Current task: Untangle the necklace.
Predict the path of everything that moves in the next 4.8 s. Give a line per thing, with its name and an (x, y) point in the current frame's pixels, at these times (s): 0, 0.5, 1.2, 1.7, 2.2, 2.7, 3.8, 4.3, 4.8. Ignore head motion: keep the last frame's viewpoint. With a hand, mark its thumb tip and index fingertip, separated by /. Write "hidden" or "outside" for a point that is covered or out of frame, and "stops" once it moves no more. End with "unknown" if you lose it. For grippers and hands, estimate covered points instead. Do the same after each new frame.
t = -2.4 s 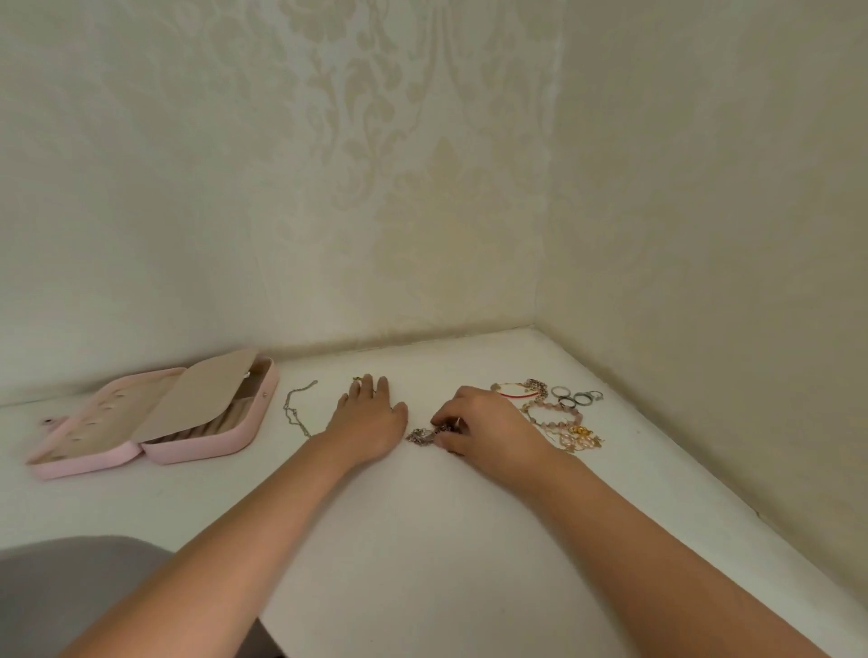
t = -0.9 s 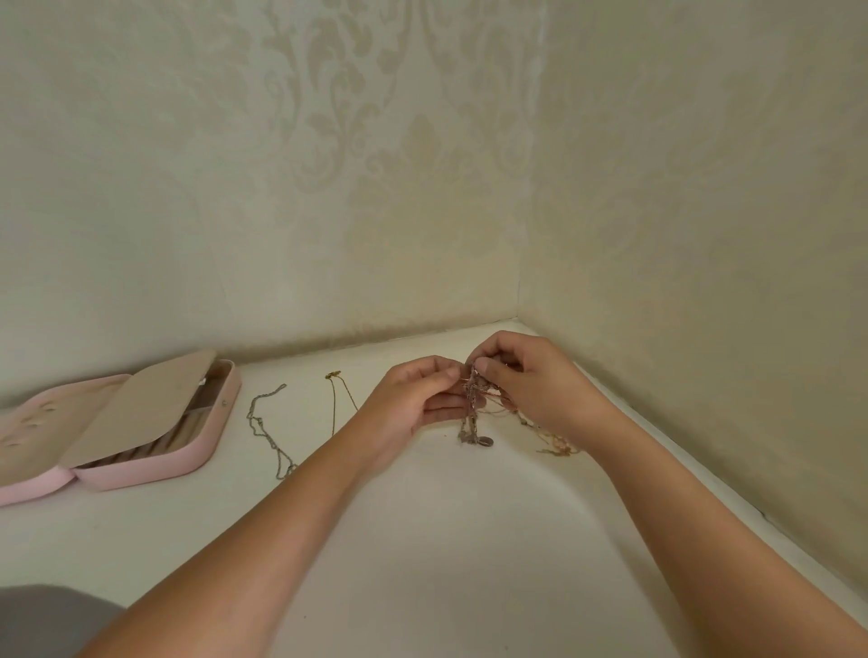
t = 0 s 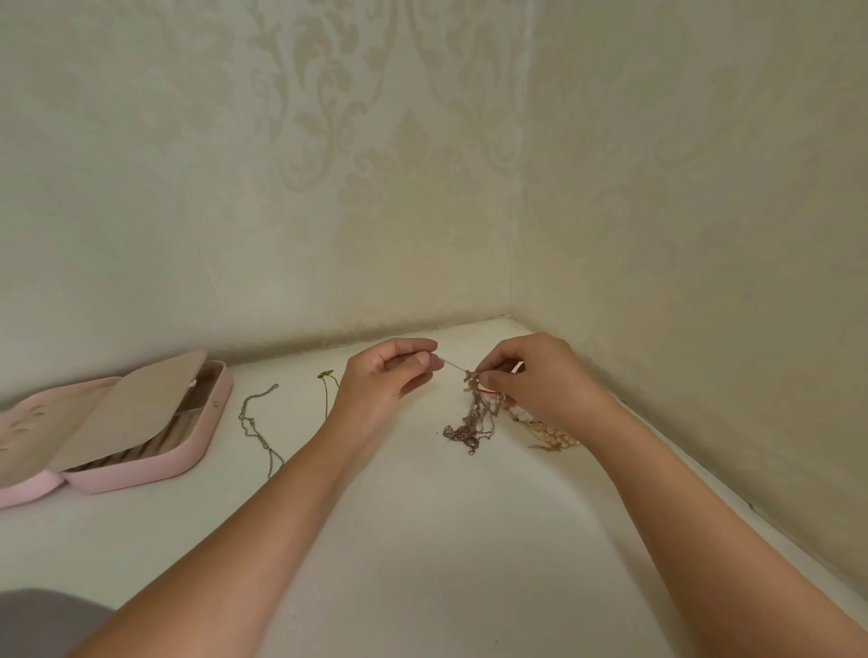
tangled silver necklace bunch: (473, 414) (480, 417) (471, 417) (489, 419) (477, 425) (468, 419) (458, 417) (461, 419) (448, 402)
left hand: (425, 357)/(435, 347) (386, 344)/(392, 333) (393, 364)/(403, 355) (431, 412)/(448, 426) (425, 371)/(422, 388) (417, 362)/(405, 380) (442, 376)/(405, 360) (446, 386)/(413, 367) (433, 366)/(398, 355)
right hand: (481, 375)/(475, 378) (479, 380)/(480, 391) (504, 347)/(488, 359) (537, 339)/(522, 349) (526, 369)/(513, 375) (461, 399)/(452, 397) (456, 392)/(452, 384) (461, 391)/(458, 390) (459, 363)/(465, 364)

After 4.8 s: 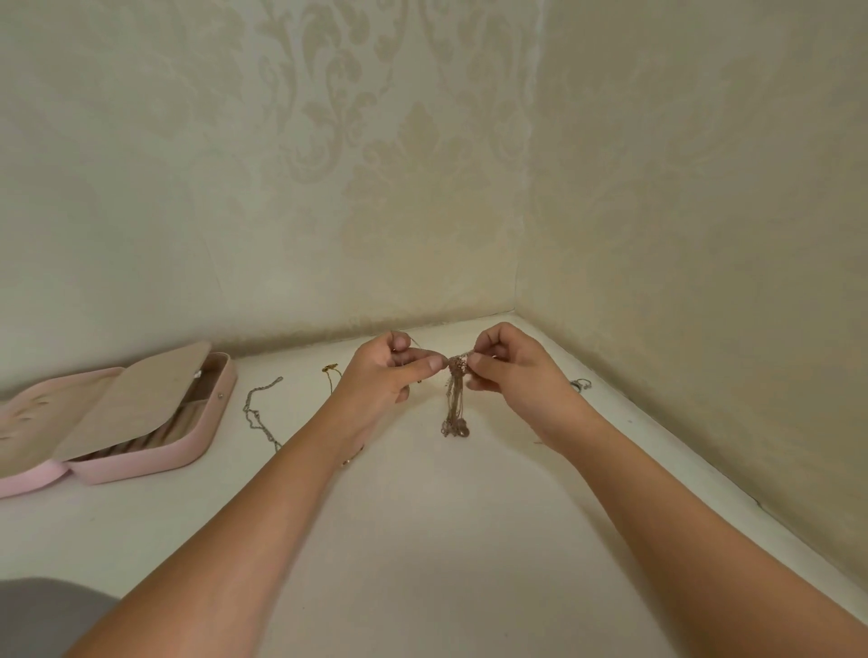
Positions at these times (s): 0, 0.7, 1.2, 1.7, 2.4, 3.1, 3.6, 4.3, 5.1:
tangled silver necklace bunch: (456, 396) (455, 413) (458, 416) (482, 369) (464, 409) (470, 403) (479, 400) (523, 427) (529, 453)
left hand: (440, 360)/(406, 349) (450, 363)/(418, 350) (459, 381)/(422, 362) (439, 348)/(404, 346) (455, 376)/(422, 366) (449, 374)/(423, 373) (400, 334)/(387, 372) (418, 362)/(395, 389) (407, 384)/(394, 410)
right hand: (467, 357)/(474, 358) (438, 383)/(468, 386) (463, 377)/(461, 382) (507, 345)/(501, 362) (488, 338)/(488, 363) (488, 371)/(486, 382) (509, 344)/(503, 354) (558, 393)/(571, 404) (517, 431)/(520, 411)

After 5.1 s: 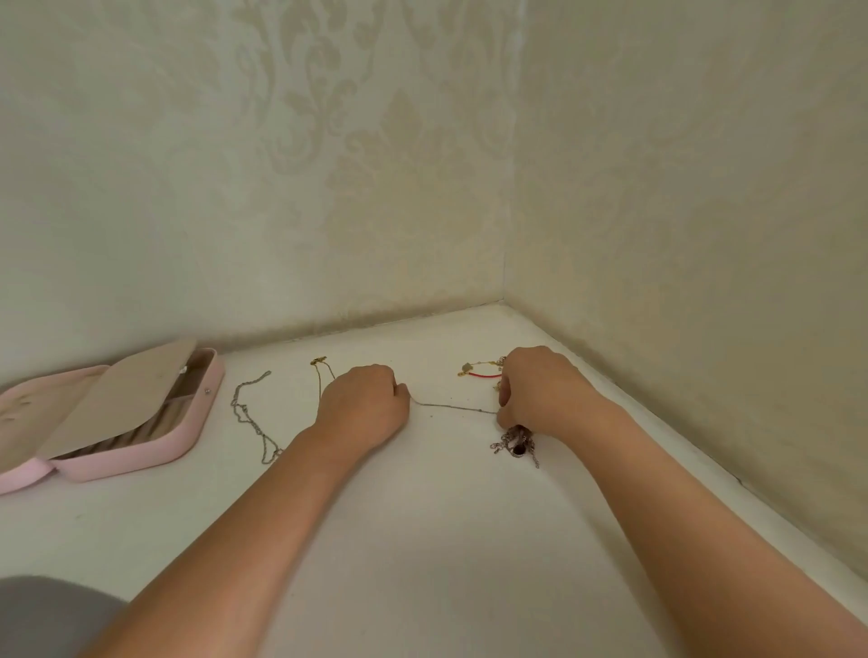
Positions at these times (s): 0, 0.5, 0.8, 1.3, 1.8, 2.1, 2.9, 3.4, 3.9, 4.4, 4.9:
tangled silver necklace bunch: (517, 440) (506, 428) (494, 422) (489, 414) (481, 394) (473, 383) (460, 396) (458, 396) (458, 392) (463, 390) (460, 380)
left hand: (394, 375)/(382, 401) (489, 410)/(480, 389) (481, 412)/(467, 409) (464, 385)/(455, 394) (457, 374)/(460, 382) (455, 364)/(458, 364) (455, 373)/(458, 373) (459, 371)/(458, 375) (446, 375)/(445, 378) (448, 355)/(445, 363) (452, 356)/(459, 365)
right hand: (504, 418)/(508, 398) (483, 392)/(492, 392) (477, 391)/(483, 378) (479, 389)/(471, 380) (472, 357)/(469, 359) (475, 349)/(473, 355) (465, 373)/(460, 372) (463, 373)/(457, 370) (464, 372)/(465, 375) (451, 347)/(458, 370) (465, 351)/(463, 357)

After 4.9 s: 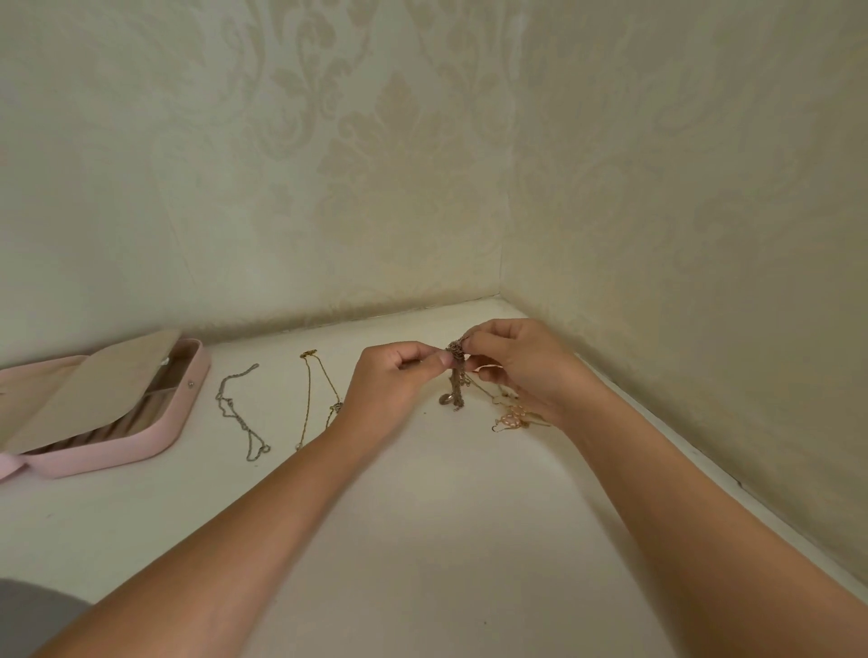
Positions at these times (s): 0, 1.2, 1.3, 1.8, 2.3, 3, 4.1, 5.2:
tangled silver necklace bunch: (456, 376) (455, 387) (453, 386) (456, 375) (442, 389) (460, 372) (450, 396) (469, 397)
left hand: (448, 351)/(455, 361) (458, 351)/(462, 357) (452, 351)/(453, 355) (447, 350)/(454, 355) (439, 352)/(420, 365) (447, 350)/(429, 363) (442, 341)/(445, 347) (440, 351)/(449, 369)
right hand: (461, 346)/(459, 352) (457, 362)/(460, 363) (455, 363)/(458, 365) (462, 342)/(471, 344) (438, 356)/(444, 356) (469, 336)/(463, 350) (442, 364)/(449, 356) (440, 361)/(459, 361)

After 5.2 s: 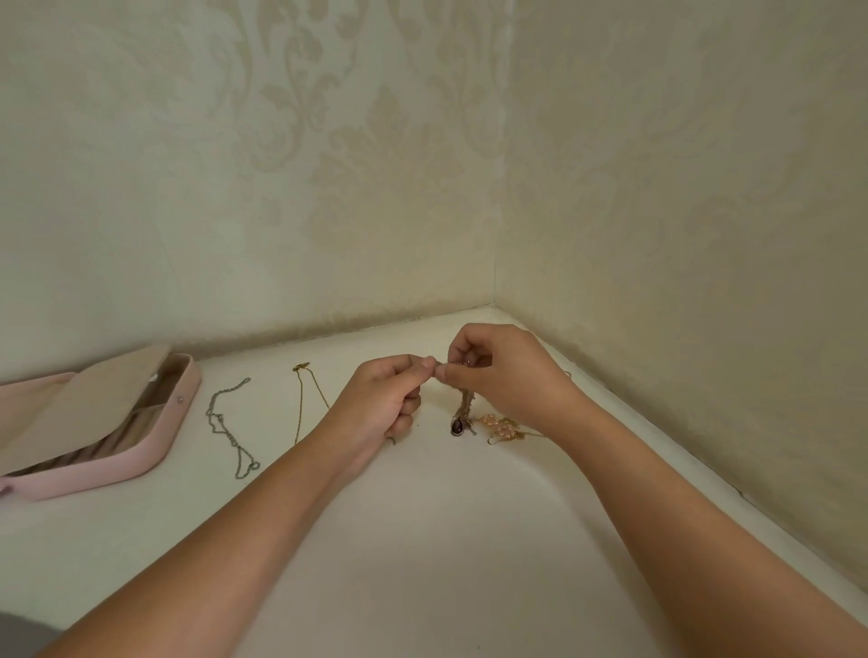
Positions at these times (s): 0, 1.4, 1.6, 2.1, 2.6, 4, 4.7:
tangled silver necklace bunch: (462, 408) (448, 396) (440, 389) (433, 403) (443, 399) (443, 400) (438, 413)
left hand: (432, 362)/(442, 381) (427, 353)/(433, 361) (427, 367)/(424, 375) (420, 368)/(410, 376) (417, 360)/(417, 369) (415, 352)/(419, 366) (413, 370)/(423, 381)
right hand: (432, 372)/(450, 372) (442, 353)/(453, 356) (444, 349)/(454, 348) (429, 364)/(414, 360) (428, 358)/(422, 357) (419, 368)/(429, 362) (417, 382)/(430, 375)

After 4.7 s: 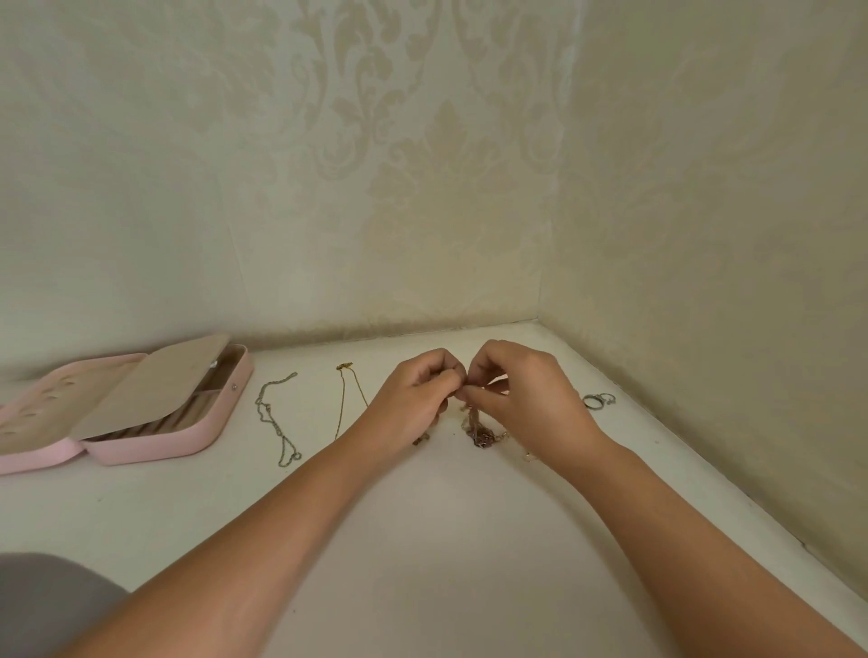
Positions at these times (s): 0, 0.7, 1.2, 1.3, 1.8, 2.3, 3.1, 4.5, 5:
tangled silver necklace bunch: (476, 423) (484, 411) (473, 422) (468, 414) (480, 402) (481, 381) (472, 416) (511, 395) (510, 397)
left hand: (453, 378)/(464, 390) (448, 376)/(453, 390) (445, 373)/(452, 389) (454, 378)/(459, 394) (459, 369)/(465, 385) (466, 364)/(471, 377) (465, 357)/(469, 370) (482, 362)/(483, 358) (480, 361)/(479, 363)
right hand: (457, 391)/(471, 385) (464, 377)/(471, 382) (458, 383)/(466, 401) (472, 374)/(474, 388) (479, 374)/(473, 378) (492, 370)/(481, 377) (458, 388)/(471, 366) (486, 352)/(481, 374) (485, 354)/(480, 377)

